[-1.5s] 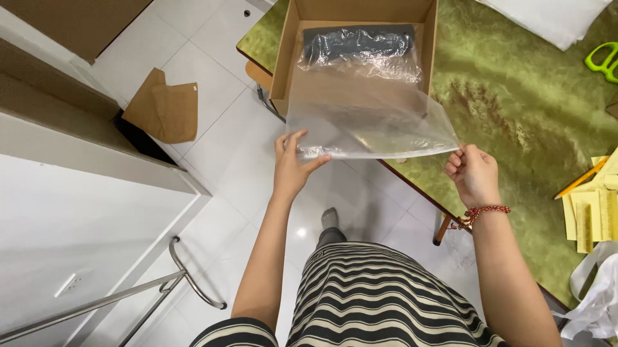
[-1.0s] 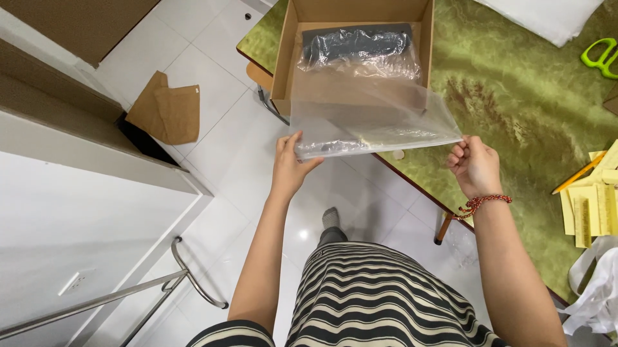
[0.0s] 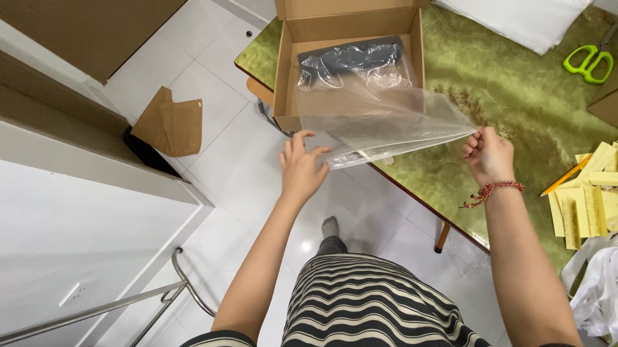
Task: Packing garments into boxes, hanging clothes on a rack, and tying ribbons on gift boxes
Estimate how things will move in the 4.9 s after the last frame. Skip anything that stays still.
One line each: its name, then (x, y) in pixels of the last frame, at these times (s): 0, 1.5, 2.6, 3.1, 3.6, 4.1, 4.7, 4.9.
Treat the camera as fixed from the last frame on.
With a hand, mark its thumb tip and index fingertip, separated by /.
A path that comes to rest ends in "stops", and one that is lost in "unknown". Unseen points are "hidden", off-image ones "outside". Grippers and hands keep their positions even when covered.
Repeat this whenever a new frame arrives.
clear plastic zip bag: (372, 111) (391, 88) (401, 128) (405, 111) (396, 109) (355, 103) stops
dark gray printed T-shirt: (350, 58) (350, 58) (358, 58) (354, 31) (347, 42) (368, 68) (364, 97) (384, 96)
left hand: (323, 165)/(331, 153) (328, 33)/(324, 57) (253, 67)/(268, 74) (275, 41)/(286, 57) (262, 52)/(269, 56) (224, 84)/(230, 85) (243, 13)/(250, 18) (248, 23)/(250, 29)
right hand: (478, 131)/(479, 136) (354, 86)/(354, 86) (332, 43)/(349, 71) (331, 18)/(342, 40) (328, 39)/(349, 50) (367, 76)/(383, 56) (397, 100)/(375, 97) (392, 92)/(390, 100)

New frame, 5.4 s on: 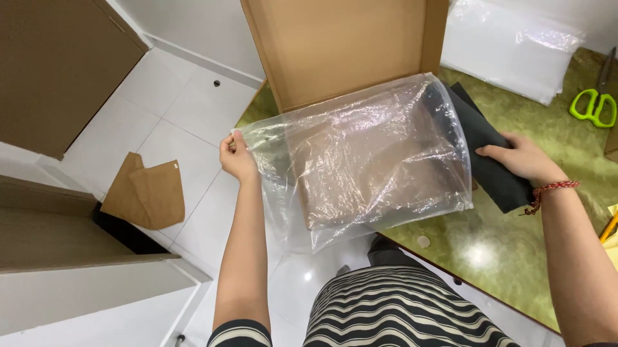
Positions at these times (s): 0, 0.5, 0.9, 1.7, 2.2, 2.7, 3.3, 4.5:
clear plastic zip bag: (362, 162) (350, 176) (334, 176) stops
dark gray printed T-shirt: (481, 147) (457, 150) (483, 234) outside outside outside outside outside
left hand: (235, 132)/(240, 137) (296, 146)/(280, 128) (445, 236)/(427, 205) outside outside outside outside outside
right hand: (480, 150)/(482, 148) (455, 159)/(457, 145) (436, 217)/(464, 189) outside outside outside outside outside

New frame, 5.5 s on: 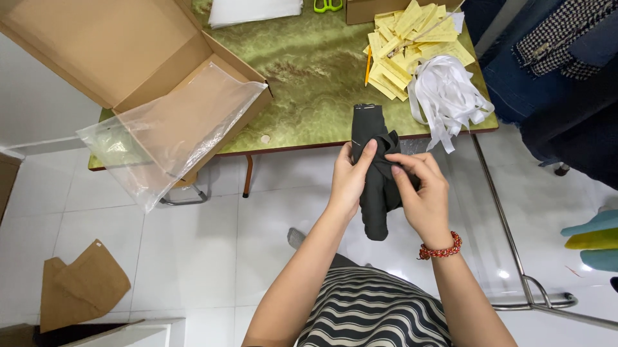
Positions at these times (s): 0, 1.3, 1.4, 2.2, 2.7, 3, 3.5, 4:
dark gray printed T-shirt: (375, 172) (381, 176) (385, 175) (407, 180) (498, 197) (577, 199) outside outside
left hand: (375, 138)/(372, 143) (381, 134)/(382, 137) (385, 134)/(387, 136) (406, 147)/(415, 146) (556, 194)/(535, 158) (608, 167)/(607, 178) outside outside
right hand: (394, 168)/(387, 156) (394, 173)/(394, 164) (381, 177)/(387, 163) (404, 179)/(419, 179) (553, 164)/(542, 164) outside outside outside

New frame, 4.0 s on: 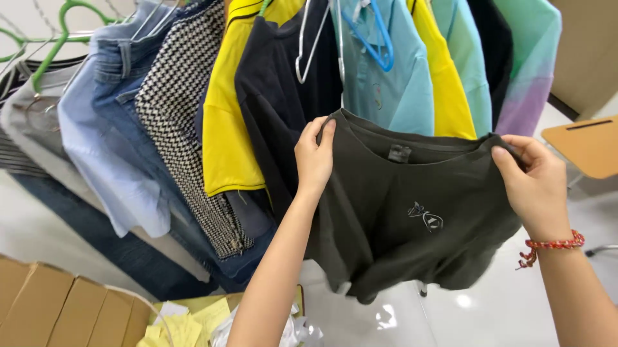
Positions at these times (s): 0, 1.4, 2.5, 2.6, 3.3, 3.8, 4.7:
dark gray printed T-shirt: (410, 207) (370, 198) (392, 244) (389, 246) (364, 244) (365, 236) (426, 251)
blue plastic hanger: (369, 29) outside (464, 187) (456, 184) (466, 171) (419, 195) (443, 206)
left hand: (331, 122)/(336, 119) (365, 123)/(376, 121) (418, 178)/(420, 183) (412, 179)/(416, 182) (375, 181)/(379, 190) (314, 184)/(323, 183) (345, 205)/(349, 202)
right hand: (497, 151)/(498, 142) (396, 22)/outside (518, 197)/(489, 206) (533, 189)/(499, 184) (488, 171)/(491, 191) (470, 183)/(465, 192) (469, 165)/(455, 181)

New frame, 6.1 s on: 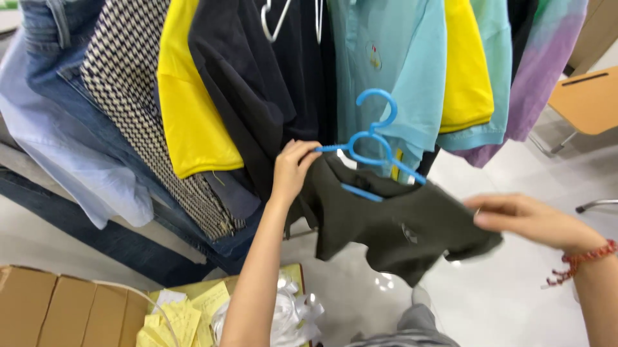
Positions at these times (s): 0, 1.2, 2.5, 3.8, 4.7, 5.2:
dark gray printed T-shirt: (396, 222) (350, 73) (360, 92) hidden hidden hidden
blue plastic hanger: (369, 166) outside hidden hidden hidden hidden
left hand: (319, 151)/(321, 149) (315, 127)/(329, 120) (313, 269)/(314, 257) outside outside outside
right hand: (477, 221)/(459, 207) outside (360, 229)/(358, 224) outside outside outside

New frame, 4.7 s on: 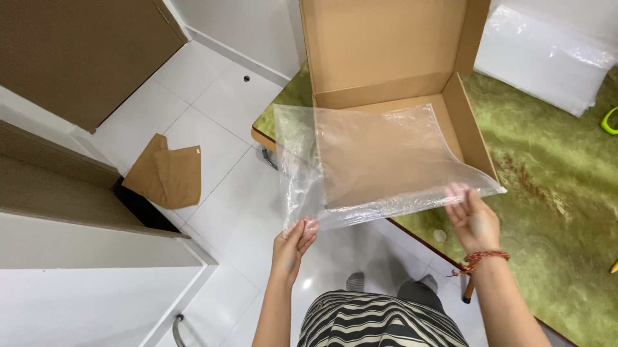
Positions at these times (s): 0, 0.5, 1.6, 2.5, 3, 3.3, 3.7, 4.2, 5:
clear plastic zip bag: (377, 166) (384, 167) (380, 200) (400, 194) (405, 202) (405, 208) (402, 209) (399, 215) (381, 206)
left hand: (303, 220)/(308, 221) (302, 178)/(303, 186) (275, 176)/(289, 169) (291, 209)/(290, 219) (333, 198)/(328, 204) (326, 224)/(328, 223) (340, 200)/(342, 201) (336, 188)/(337, 184) (463, 156)/(461, 159)
right hand: (473, 189)/(462, 185) (433, 201)/(426, 196) (448, 204)/(447, 200) (487, 194)/(473, 190) (486, 201)/(481, 205) (480, 213)/(473, 217) (488, 192)/(487, 186) (495, 184)/(482, 187) (460, 174)/(452, 175)

